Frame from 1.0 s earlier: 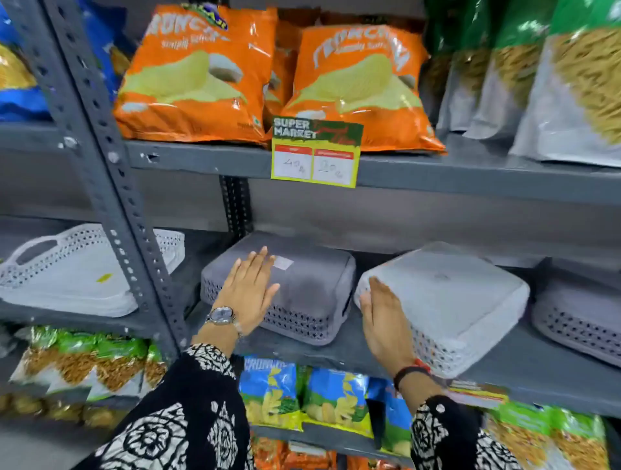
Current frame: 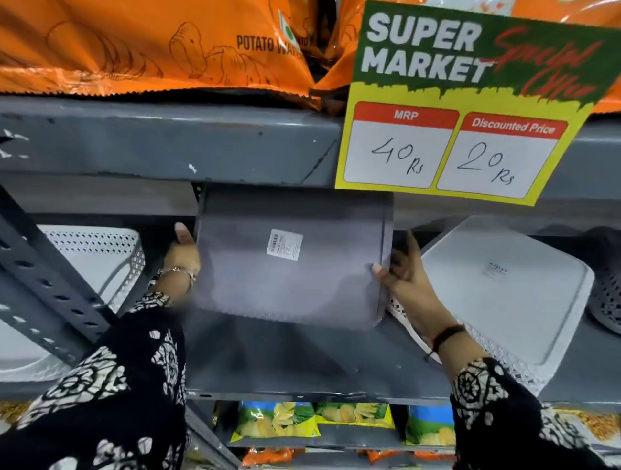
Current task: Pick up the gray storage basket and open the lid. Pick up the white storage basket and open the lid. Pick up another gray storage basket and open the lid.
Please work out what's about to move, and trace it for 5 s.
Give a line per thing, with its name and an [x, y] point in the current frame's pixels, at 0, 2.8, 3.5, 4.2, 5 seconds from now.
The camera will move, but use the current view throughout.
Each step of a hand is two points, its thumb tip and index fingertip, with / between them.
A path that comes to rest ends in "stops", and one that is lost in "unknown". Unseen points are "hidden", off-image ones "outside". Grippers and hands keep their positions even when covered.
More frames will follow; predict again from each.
gray perforated plastic basket: [291, 257] [472, 314] stops
white perforated plastic basket: [505, 296] [505, 263] [490, 306] [499, 315] [484, 304]
gray perforated plastic basket: [604, 281] [604, 281] [604, 281] [604, 281] outside
left hand: [177, 224]/[185, 252] [442, 235]/[412, 246] [423, 256]/[417, 271] [486, 247]/[448, 240] [598, 255]/[563, 266]
right hand: [375, 269]/[401, 233] outside/[583, 226] [607, 288]/[591, 291] outside outside

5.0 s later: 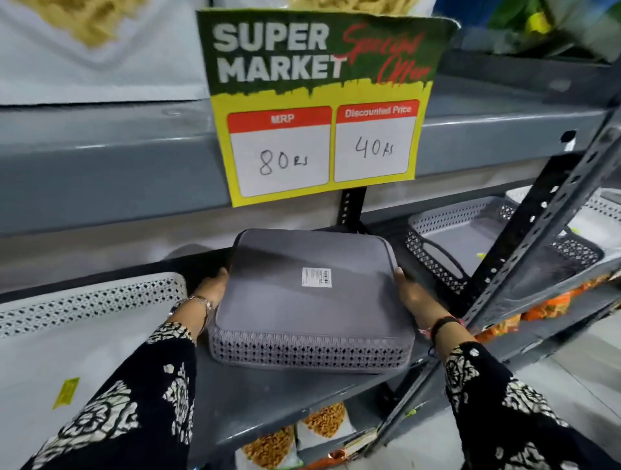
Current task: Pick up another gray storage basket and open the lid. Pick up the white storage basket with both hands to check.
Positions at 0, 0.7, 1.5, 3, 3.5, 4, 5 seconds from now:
white perforated plastic basket: [68, 363] [68, 363] [68, 363] [70, 369] [72, 359] [66, 391] [61, 397]
gray perforated plastic basket: [312, 298] [325, 292] [304, 310] stops
left hand: [224, 267]/[218, 283] [212, 282]/[223, 285] [197, 294]/[178, 264] outside outside outside outside
right hand: [393, 267]/[388, 277] [410, 251]/[393, 253] [343, 266]/[346, 253] [193, 312]/[188, 285] [193, 303]/[186, 272] [187, 330]/[185, 298] [181, 333]/[183, 305]

